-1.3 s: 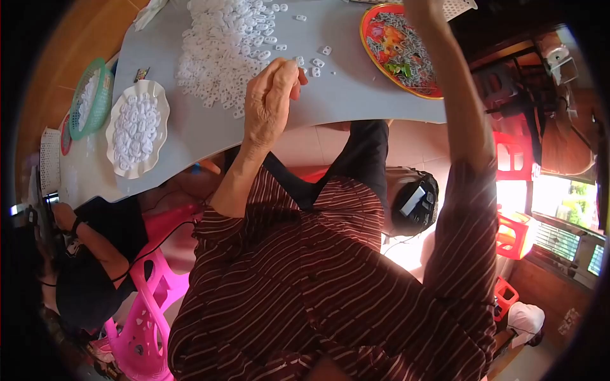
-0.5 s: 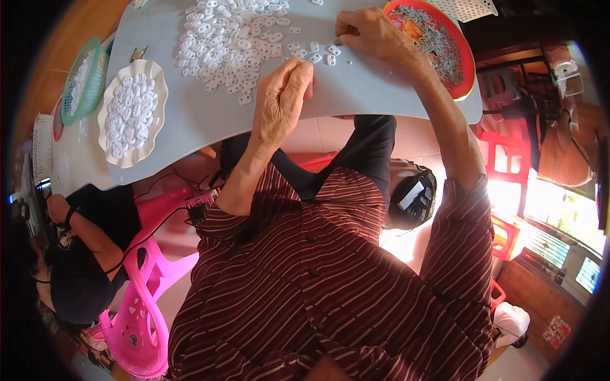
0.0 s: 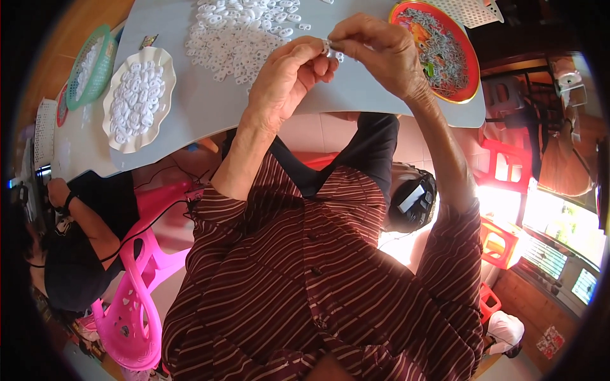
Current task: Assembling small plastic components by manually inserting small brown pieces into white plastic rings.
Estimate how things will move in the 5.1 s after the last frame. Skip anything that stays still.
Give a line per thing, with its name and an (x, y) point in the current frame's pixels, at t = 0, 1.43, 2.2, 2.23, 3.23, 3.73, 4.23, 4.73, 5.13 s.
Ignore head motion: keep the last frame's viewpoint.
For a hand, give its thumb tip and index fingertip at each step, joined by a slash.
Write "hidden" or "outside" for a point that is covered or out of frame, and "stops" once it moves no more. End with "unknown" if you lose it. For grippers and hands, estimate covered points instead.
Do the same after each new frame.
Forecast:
white two-hole plastic base: (326, 46) (346, 66) (345, 68) (345, 68) (330, 57) (333, 60) (328, 60) (327, 59) (334, 55)
left hand: (313, 40)/(326, 50) (325, 72)/(323, 79) (322, 73)/(322, 77) (322, 73)/(322, 78) (322, 63)/(320, 70) (327, 66)/(325, 73) (328, 66)/(323, 73) (326, 69)/(323, 73) (313, 58)/(312, 58)
right hand: (337, 49)/(334, 43) (411, 21)/(408, 14) (422, 27)/(422, 27) (422, 26)/(422, 27) (335, 55)/(333, 41) (338, 57)/(333, 56) (331, 55)/(331, 61) (331, 58)/(329, 62) (338, 58)/(333, 57)

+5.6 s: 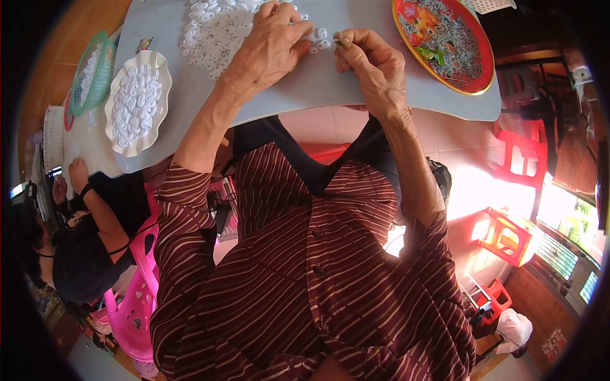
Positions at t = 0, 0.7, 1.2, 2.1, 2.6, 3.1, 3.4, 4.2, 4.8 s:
white oval plastic cap: hidden hidden hidden (329, 36) (336, 34) (339, 38) (334, 38) (339, 46) (341, 47)
left hand: (302, 40)/(312, 28) (249, 12)/(252, 1) (278, 5)/(272, 7) (323, 26)/(329, 31) (325, 30)/(328, 29) (331, 37)/(329, 40) (328, 33)/(319, 39) (329, 40)/(320, 47) (331, 40)/(329, 45)
right hand: (344, 44)/(338, 45) (342, 48)/(336, 49) (342, 50)/(336, 50) (338, 49)/(342, 35) (336, 51)/(343, 31) (338, 50)/(344, 29) (327, 56)/(335, 34) (328, 59)/(340, 46) (333, 58)/(340, 43)

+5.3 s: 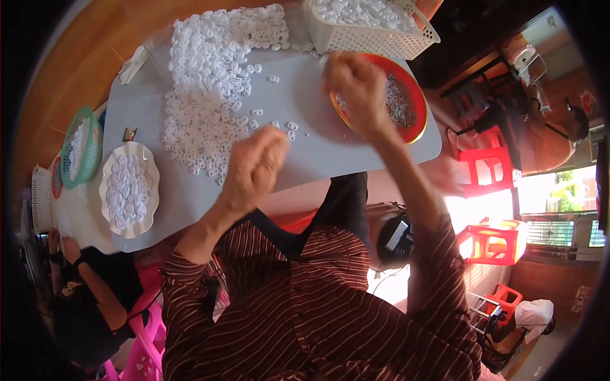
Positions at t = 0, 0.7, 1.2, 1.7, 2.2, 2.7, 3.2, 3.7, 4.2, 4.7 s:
white two-hole plastic base: (274, 79) (274, 79) (274, 79) (274, 79) (274, 79) (251, 78) (281, 99) (275, 97) (281, 104) (289, 127)
left hand: (287, 146)/(286, 149) (309, 221)/(304, 223) (303, 197)/(299, 198) (314, 195)/(312, 194) (321, 218)/(315, 217) (303, 156)/(311, 163) (291, 146)/(300, 155) (273, 121)/(287, 130) (273, 109)/(285, 110) (286, 131)/(292, 138)
right hand: (336, 64)/(327, 63) (304, 116)/(298, 119) (313, 129)/(309, 129) (316, 156)/(317, 156) (303, 124)/(300, 121) (264, 70)/(254, 67) (287, 97)/(284, 91) (279, 92)/(275, 99) (289, 100)/(284, 101) (362, 74)/(362, 72)

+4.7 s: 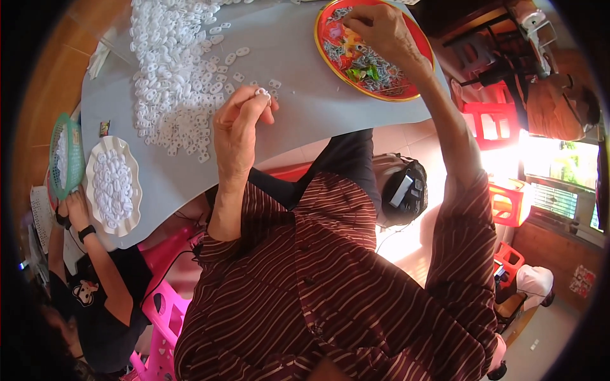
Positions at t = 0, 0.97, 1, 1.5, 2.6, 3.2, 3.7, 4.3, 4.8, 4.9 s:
left hand: (261, 96)/(268, 103) (268, 96)/(273, 104) (267, 96)/(272, 103) (258, 96)/(266, 101) (265, 100)/(267, 108) (269, 103)/(269, 114) (268, 105)/(269, 114) (268, 102)/(271, 105) (224, 64)/(221, 58) (224, 60)/(221, 55)
right hand: (348, 21)/(347, 18) (325, 29)/(335, 23) (328, 28)/(337, 22) (275, 86)/(270, 86) (276, 92)/(272, 77) (272, 92)/(272, 92) (275, 94)/(270, 80) (272, 92)/(272, 92) stops

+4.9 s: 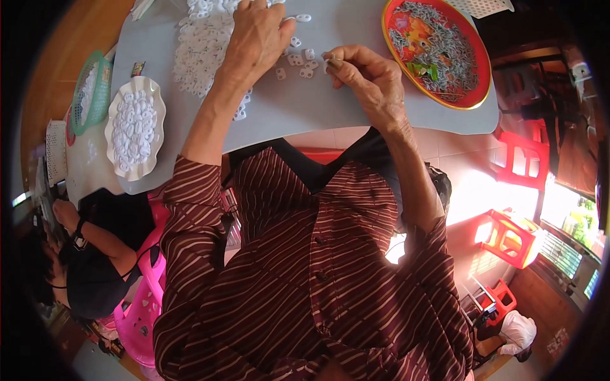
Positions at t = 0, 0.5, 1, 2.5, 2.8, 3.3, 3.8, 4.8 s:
white two-hole plastic base: (327, 64) (343, 56) (341, 57) (330, 68) (329, 66) (330, 68) (336, 69) (334, 65)
white oval plastic cap: (289, 19) (320, 28) (330, 45) (332, 59) (332, 55) (332, 62) stops
left hand: (286, 22)/(284, 16) (311, 32)/(315, 29) (323, 42)/(323, 46) (330, 56)/(323, 58) (328, 54)/(322, 58) (327, 54)/(323, 59) (328, 58)/(326, 67) (325, 55)/(322, 68)
right hand: (335, 63)/(331, 60) (341, 62)/(339, 48) (341, 61)/(343, 40) (334, 74)/(331, 54) (332, 69)/(334, 50) (324, 78)/(333, 56) (324, 80)/(340, 62) (326, 77)/(339, 62)

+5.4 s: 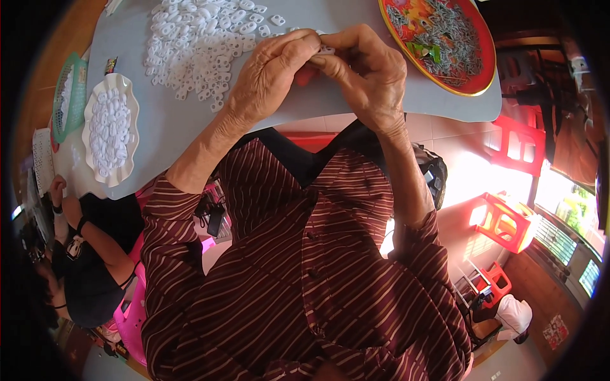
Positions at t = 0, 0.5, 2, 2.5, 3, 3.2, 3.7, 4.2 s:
white two-hole plastic base: (326, 50) (317, 43) (308, 41) (312, 46) (309, 36) (313, 36) (324, 22) hidden
white oval plastic cap: (326, 48) (318, 39) (309, 38) (313, 43) (309, 33) (314, 33) (323, 20) hidden
left hand: (312, 40)/(312, 52) (305, 33)/(306, 45) (299, 32)/(308, 40) (300, 42)/(301, 40) (299, 33)/(302, 39) (303, 34)/(300, 40) (268, 28)/(284, 32) (223, 135)/(223, 129)
right hand: (314, 59)/(327, 44) (316, 51)/(315, 36) (307, 54)/(309, 35) (309, 57)/(313, 35) (338, 38)/(322, 28) (336, 40)/(320, 32) (322, 22)/(317, 25) (107, 100)/(116, 89)

